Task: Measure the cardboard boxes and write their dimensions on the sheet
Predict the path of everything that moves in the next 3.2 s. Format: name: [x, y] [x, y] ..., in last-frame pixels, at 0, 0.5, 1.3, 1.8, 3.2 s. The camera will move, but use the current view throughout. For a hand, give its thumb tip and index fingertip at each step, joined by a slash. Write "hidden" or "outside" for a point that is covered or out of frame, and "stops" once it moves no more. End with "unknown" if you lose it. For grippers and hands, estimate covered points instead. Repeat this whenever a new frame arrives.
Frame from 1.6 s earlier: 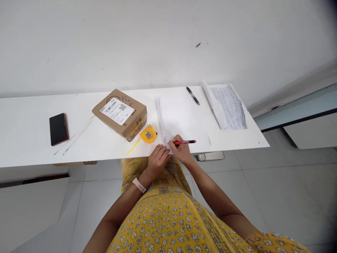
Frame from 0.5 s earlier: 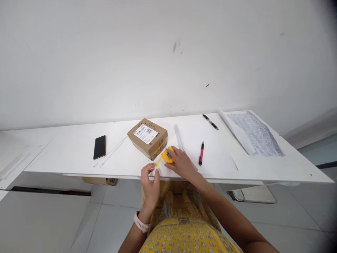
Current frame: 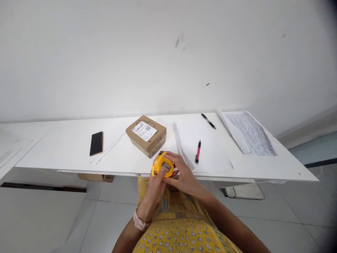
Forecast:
yellow tape measure: [163, 166] [164, 171] [149, 179] [178, 176] [154, 164]
left hand: [163, 168]/[165, 156] [172, 174]/[154, 153] [144, 172]/[155, 170] [170, 180]/[169, 160] [145, 164]/[150, 157]
right hand: [165, 178]/[164, 156] [166, 157]/[165, 162] [174, 151]/[175, 155] [155, 130]/[159, 136] [149, 116]/[150, 118]

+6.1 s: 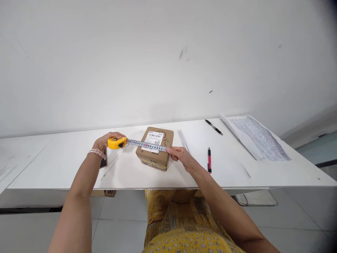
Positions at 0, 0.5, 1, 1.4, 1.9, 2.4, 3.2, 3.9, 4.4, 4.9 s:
yellow tape measure: [117, 143] [113, 152] [149, 224] [162, 223] [162, 211] [166, 185] [169, 176] [168, 173] [161, 199] [187, 214]
small cardboard box with shipping label: [155, 148] [155, 148] [155, 148] [156, 150] [156, 145] [157, 138] [158, 137] [159, 135] [157, 141] [157, 141]
right hand: [165, 148]/[175, 157] [165, 149]/[172, 158] [160, 149]/[164, 154] [156, 151]/[156, 156] [161, 143]/[155, 140] [164, 122]/[158, 124] [163, 122]/[160, 125] [163, 120]/[161, 124] [160, 143]/[157, 142] [232, 169]/[218, 170]

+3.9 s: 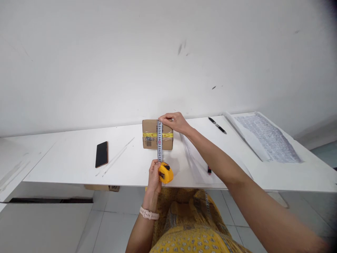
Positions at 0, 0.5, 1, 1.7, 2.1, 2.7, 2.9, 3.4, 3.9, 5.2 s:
red and black pen: [209, 169] [209, 169] [209, 169] [209, 169] [216, 157] [248, 160] [237, 165] [221, 166] [219, 172] [218, 171]
yellow tape measure: [166, 173] [158, 197] [181, 213] [159, 145] [153, 132] stops
left hand: [161, 162]/[159, 164] [152, 184]/[150, 185] [184, 203]/[183, 202] [168, 139]/[156, 123] [152, 121]/[146, 118] [207, 179]/[212, 177] [201, 179]/[205, 176] [201, 180]/[203, 178] [201, 185]/[203, 179] [201, 185]/[203, 182]
right hand: [161, 120]/[159, 123] [157, 143]/[154, 142] [229, 171]/[216, 172] [222, 159]/[220, 164] [211, 156]/[205, 151] [233, 160]/[230, 155] [229, 159]/[218, 162] [200, 164]/[201, 164] [202, 171]/[204, 171] [202, 171]/[206, 175]

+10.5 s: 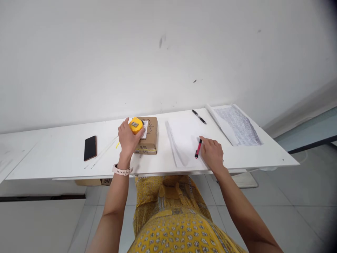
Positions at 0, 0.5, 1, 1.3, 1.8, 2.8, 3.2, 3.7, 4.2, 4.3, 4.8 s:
yellow tape measure: [136, 126] [153, 146] [141, 157] [116, 127] [114, 126] [119, 134] [135, 154] [150, 162] [147, 170] [145, 173] [145, 176]
left hand: [142, 128]/[130, 118] [149, 147]/[149, 140] [138, 158]/[142, 149] [112, 123]/[117, 128] [112, 120]/[116, 125] [116, 131]/[120, 133] [130, 157]/[128, 146] [148, 168]/[140, 152] [139, 168]/[149, 165] [136, 169]/[147, 166] [137, 171]/[146, 166]
right hand: [204, 144]/[200, 137] [172, 135]/[161, 139] [155, 146]/[159, 148] [158, 126]/[163, 131] [151, 128]/[154, 129] [152, 129]/[152, 128] [140, 137]/[141, 140] [143, 131]/[150, 135] [142, 114]/[146, 119] [143, 115]/[143, 119] [141, 118]/[144, 120]

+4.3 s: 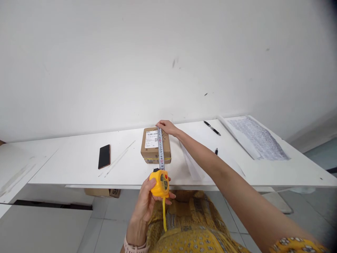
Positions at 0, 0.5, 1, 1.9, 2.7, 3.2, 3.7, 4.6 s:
yellow tape measure: [160, 183] [159, 185] [160, 185] [141, 168] [164, 187] [167, 192] [170, 194] [172, 200]
small cardboard box with shipping label: [156, 145] [156, 145] [156, 145] [157, 146] [162, 142] stops
left hand: [155, 177]/[164, 175] [156, 179]/[163, 175] [157, 179]/[163, 176] [142, 169]/[140, 160] [166, 189]/[164, 173] [166, 194]/[166, 179] [171, 198]/[168, 182] [174, 206]/[170, 184]
right hand: [157, 125]/[158, 129] [156, 127]/[158, 130] [157, 127]/[160, 129] [167, 155]/[166, 142] [168, 127]/[165, 119] [168, 123]/[159, 122] [162, 126]/[162, 127] [164, 126]/[164, 126]

